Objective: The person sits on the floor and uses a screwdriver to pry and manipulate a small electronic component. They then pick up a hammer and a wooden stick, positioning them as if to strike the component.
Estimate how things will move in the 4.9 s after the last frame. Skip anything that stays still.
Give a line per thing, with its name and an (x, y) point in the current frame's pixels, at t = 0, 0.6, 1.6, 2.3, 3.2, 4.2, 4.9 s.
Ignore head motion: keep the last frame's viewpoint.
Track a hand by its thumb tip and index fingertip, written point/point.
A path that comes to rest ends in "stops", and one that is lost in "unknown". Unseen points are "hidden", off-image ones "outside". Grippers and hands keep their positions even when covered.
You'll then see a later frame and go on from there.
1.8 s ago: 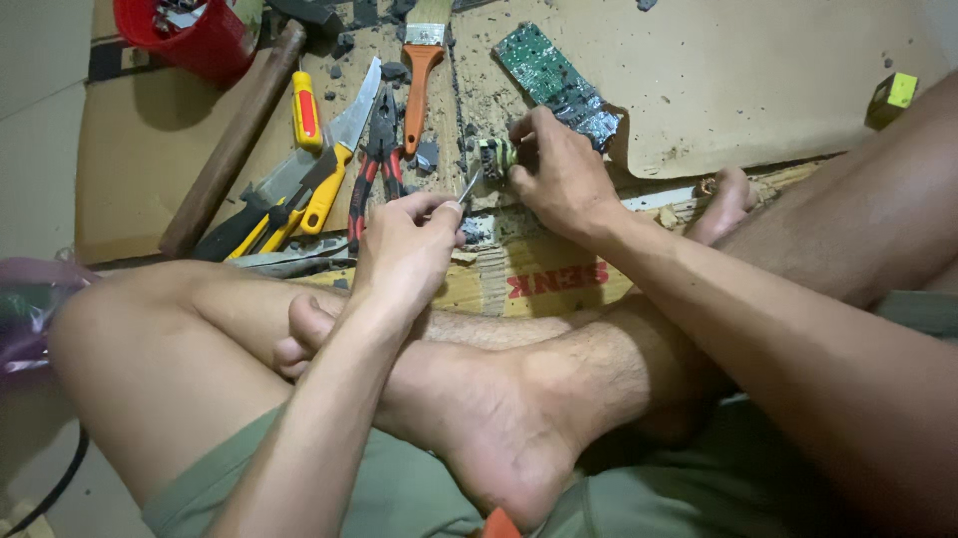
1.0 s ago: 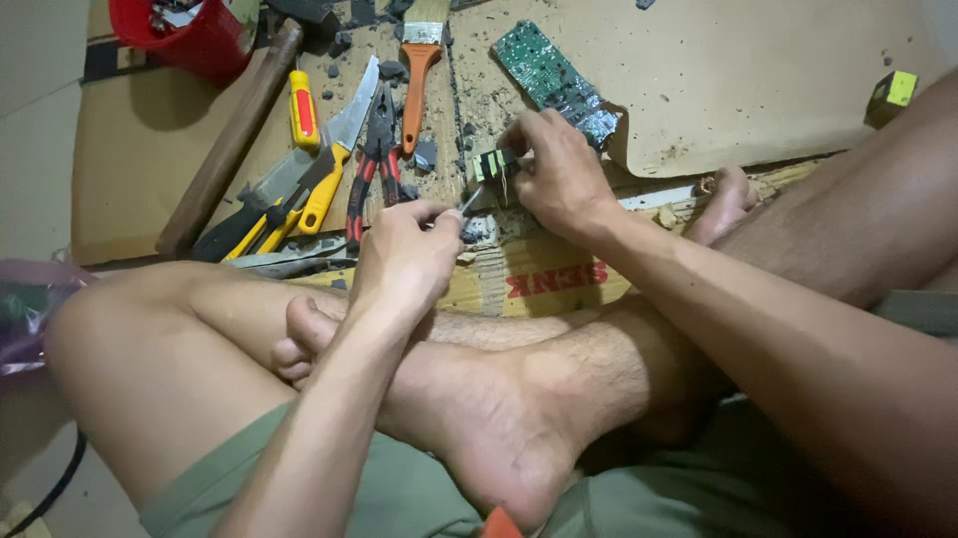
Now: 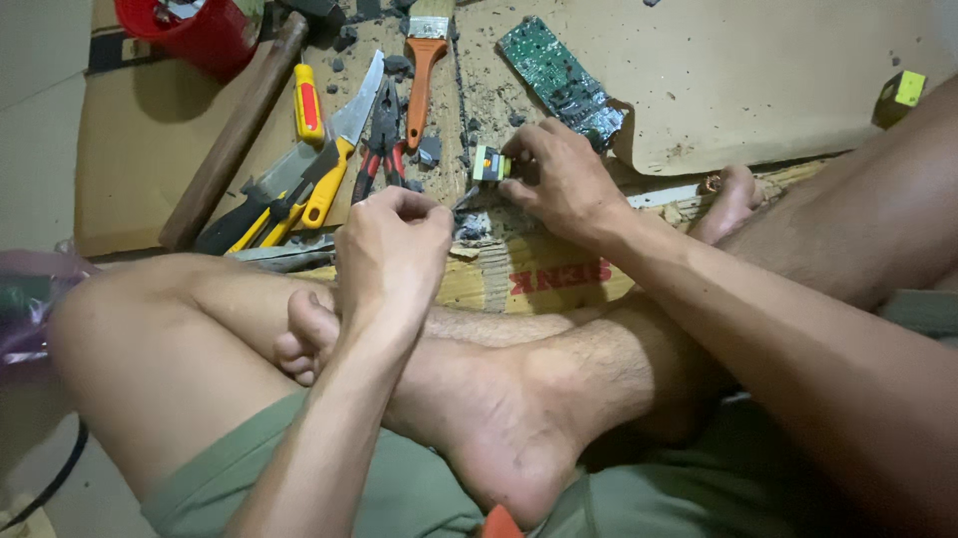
left hand: (434, 216)/(439, 211) (456, 191)/(465, 192) (466, 146)/(469, 173) (461, 164)/(455, 190) (449, 163)/(446, 190) (458, 157)/(471, 182) (473, 178)/(459, 167)
right hand: (503, 184)/(511, 159) (508, 188)/(516, 160) (507, 185)/(523, 164) (505, 165)/(510, 157) (513, 218)/(511, 222) (501, 184)/(516, 164) (494, 186)/(508, 163)

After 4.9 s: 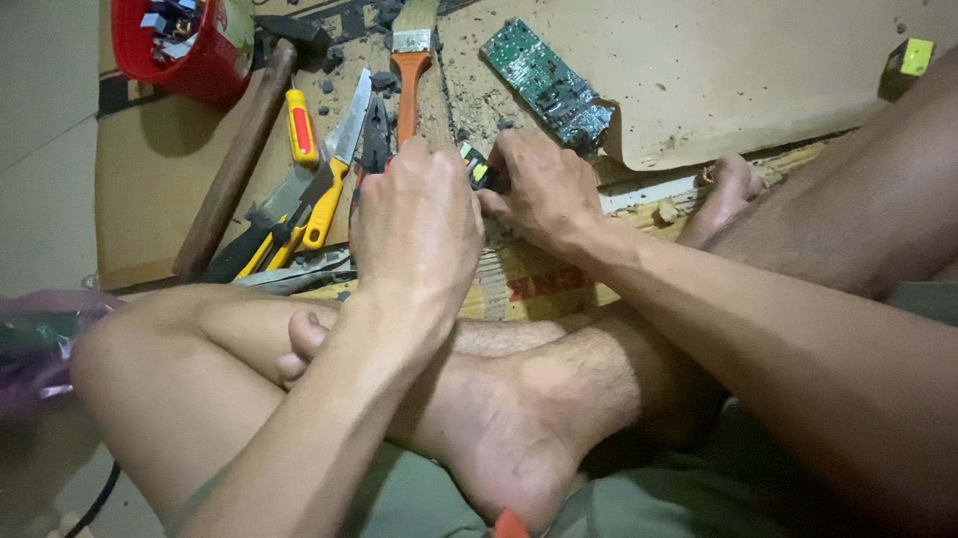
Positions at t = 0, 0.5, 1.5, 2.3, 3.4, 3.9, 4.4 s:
left hand: (458, 191)/(444, 180) (455, 192)/(444, 183) (452, 189)/(442, 188) (473, 195)/(445, 183) (459, 201)/(462, 185) (430, 181)/(430, 179) (448, 210)/(453, 182)

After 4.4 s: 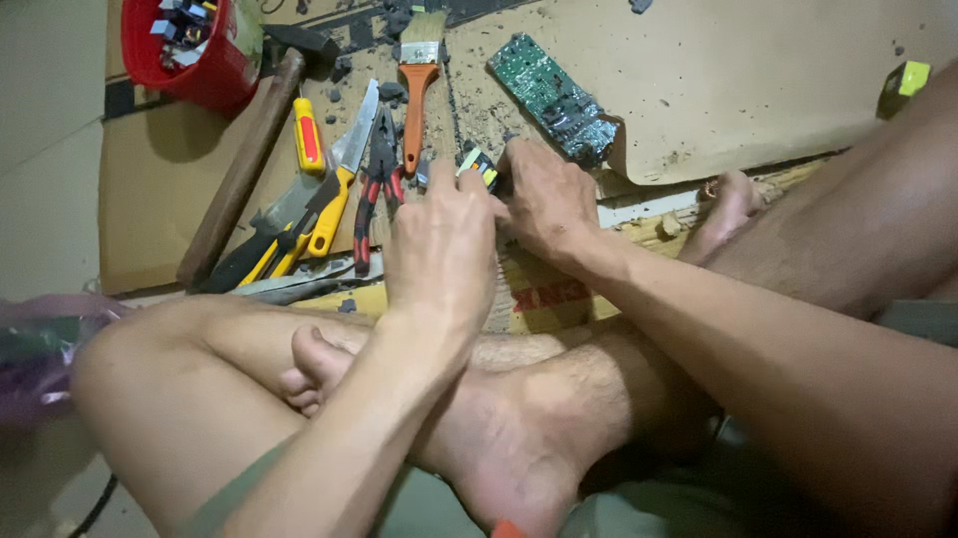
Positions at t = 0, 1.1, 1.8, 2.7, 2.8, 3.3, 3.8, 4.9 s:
left hand: (457, 227)/(462, 200) (483, 204)/(462, 201) (477, 195)/(471, 186) (460, 208)/(450, 215) (456, 205)/(451, 205) (451, 211)/(456, 212) (464, 203)/(461, 217) (460, 196)/(476, 196)

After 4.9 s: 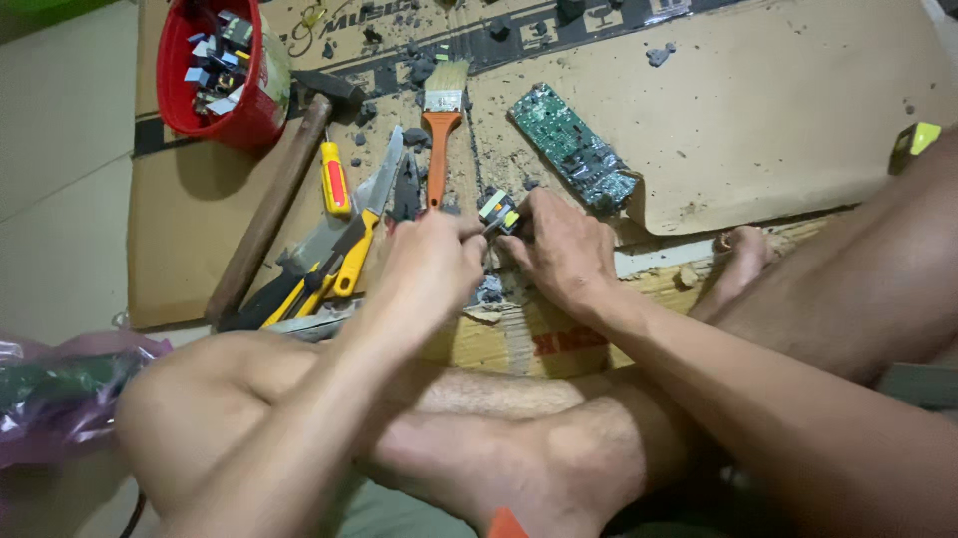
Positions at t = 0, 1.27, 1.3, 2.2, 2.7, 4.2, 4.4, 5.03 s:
small yellow and black transformer: (500, 212) (507, 217) (505, 218) (496, 202) (507, 231) stops
flathead screwdriver with amber handle: (482, 232) (472, 277) (472, 278) (456, 271) (462, 259) (465, 245) (469, 247) (467, 215)
left hand: (485, 253)/(500, 250) (467, 288)/(475, 282) (467, 288)/(476, 282) (449, 284)/(457, 272) (450, 267)/(464, 260) (447, 251)/(468, 265) (454, 256)/(475, 258) (476, 243)/(480, 218)
right hand: (511, 243)/(524, 218) (523, 227)/(538, 236) (523, 224)/(537, 239) (512, 211)/(512, 190) (514, 252)/(511, 218) (517, 247)/(507, 217) stops

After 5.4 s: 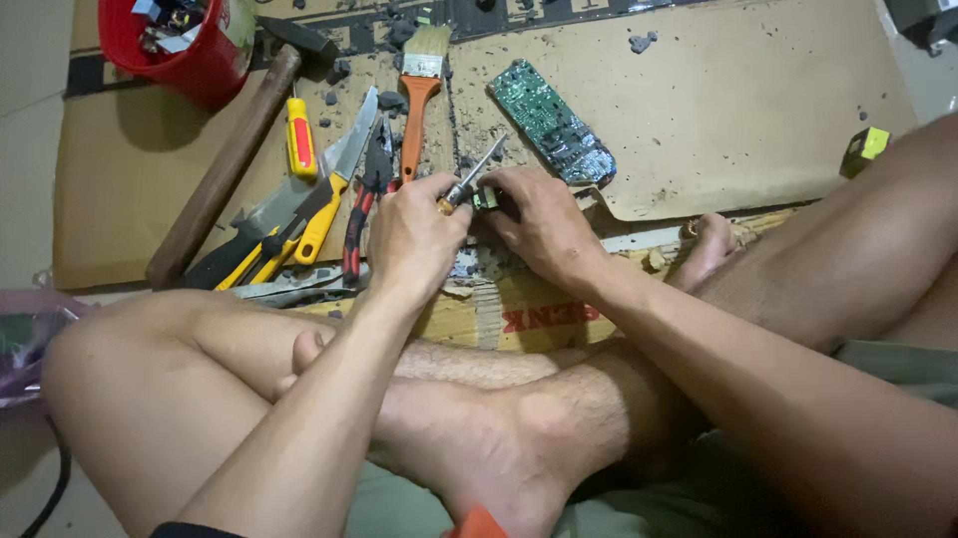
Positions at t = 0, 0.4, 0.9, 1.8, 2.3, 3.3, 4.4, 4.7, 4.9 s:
small yellow and black transformer: (484, 197) (480, 204) (475, 196) (472, 197) (466, 224) (481, 211) (470, 228) stops
flathead screwdriver with amber handle: (461, 185) (448, 196) (444, 216) (414, 194) (436, 200) (454, 214) (431, 203) (431, 202) (415, 199)
left hand: (463, 219)/(476, 197) (458, 217)/(460, 211) (453, 239)/(460, 232) (436, 218)/(433, 204) (442, 228)/(449, 217) (463, 242)/(472, 234) (470, 238)/(450, 224) (450, 233)/(443, 220) (449, 235)/(440, 220)
right hand: (492, 217)/(480, 184) (492, 221)/(478, 189) (483, 206)/(481, 176) (486, 202)/(490, 192) (470, 221)/(474, 222) (477, 214)/(481, 222) (446, 257)/(457, 236) (433, 256)/(451, 243) (437, 252)/(458, 237)

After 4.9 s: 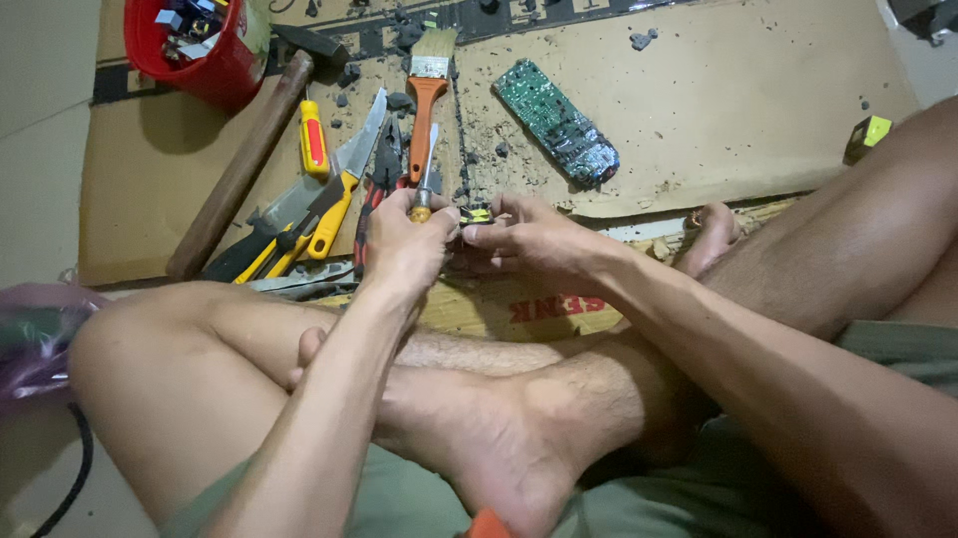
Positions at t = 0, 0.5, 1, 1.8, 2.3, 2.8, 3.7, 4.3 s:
small yellow and black transformer: (474, 217) (473, 215) (481, 202) (480, 206) (473, 201) (468, 196) (506, 182) (506, 180)
flathead screwdriver with amber handle: (424, 190) (412, 185) (434, 191) (429, 188) (409, 186) (396, 187) (364, 155) (428, 192)
red and black pliers: (386, 172) (386, 172) (386, 172) (386, 172) (386, 172) (386, 172) (388, 145) (373, 166)
left hand: (457, 224)/(448, 211) (449, 214)/(442, 207) (471, 217)/(455, 202) (475, 216)/(450, 206) (454, 209)/(437, 199) (451, 201)/(427, 198) (412, 197)/(403, 184) (444, 195)/(431, 198)
right hand: (445, 238)/(465, 225) (458, 234)/(481, 218) (463, 214)/(490, 197) (464, 233)/(489, 206) (464, 216)/(482, 204) (463, 203)/(473, 199) (510, 194)/(514, 181) (517, 198)/(525, 165)

